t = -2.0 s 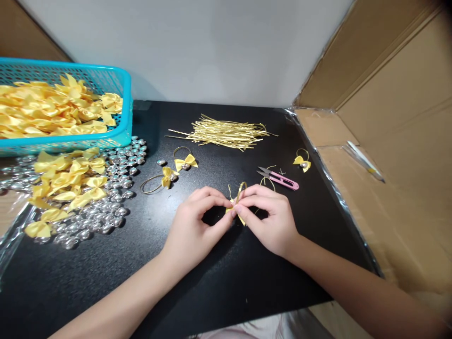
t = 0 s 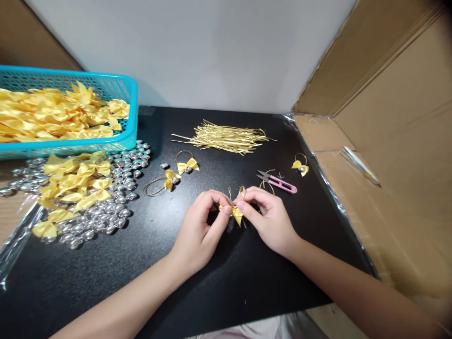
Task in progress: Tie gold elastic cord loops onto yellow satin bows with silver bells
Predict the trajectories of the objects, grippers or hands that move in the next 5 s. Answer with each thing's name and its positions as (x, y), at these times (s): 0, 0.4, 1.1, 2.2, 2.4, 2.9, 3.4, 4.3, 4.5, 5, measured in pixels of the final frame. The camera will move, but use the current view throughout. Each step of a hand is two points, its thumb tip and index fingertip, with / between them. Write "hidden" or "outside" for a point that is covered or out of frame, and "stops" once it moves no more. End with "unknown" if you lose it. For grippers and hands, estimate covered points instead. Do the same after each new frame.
gold elastic cord loop: (242, 194) (243, 192) (240, 195) (230, 197) stops
left hand: (228, 206)/(228, 214) (230, 213)/(231, 210) (230, 211)/(232, 216) (227, 211)/(229, 217) (228, 208)/(227, 217) (227, 209)/(228, 212) (230, 213)/(229, 218) (230, 213)/(230, 219) (227, 206)/(228, 215) (231, 216)/(218, 232)
right hand: (236, 203)/(238, 210) (237, 204)/(237, 212) (235, 207)/(230, 212) (231, 212)/(232, 208) (231, 213)/(233, 208) (232, 211)/(235, 208) (235, 208)/(232, 215) stops

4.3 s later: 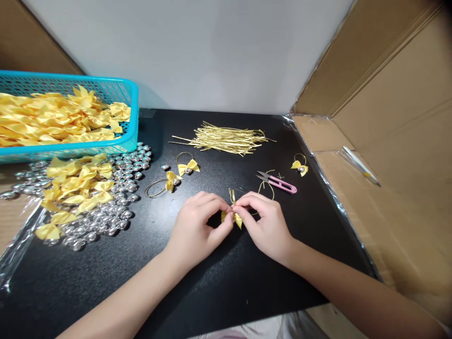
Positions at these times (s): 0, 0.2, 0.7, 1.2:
yellow satin bow with silver bell: (232, 217) (233, 217) (233, 221) (221, 222)
left hand: (231, 213)/(231, 219) (228, 207)/(228, 215) (232, 216)/(219, 232) (224, 208)/(204, 227)

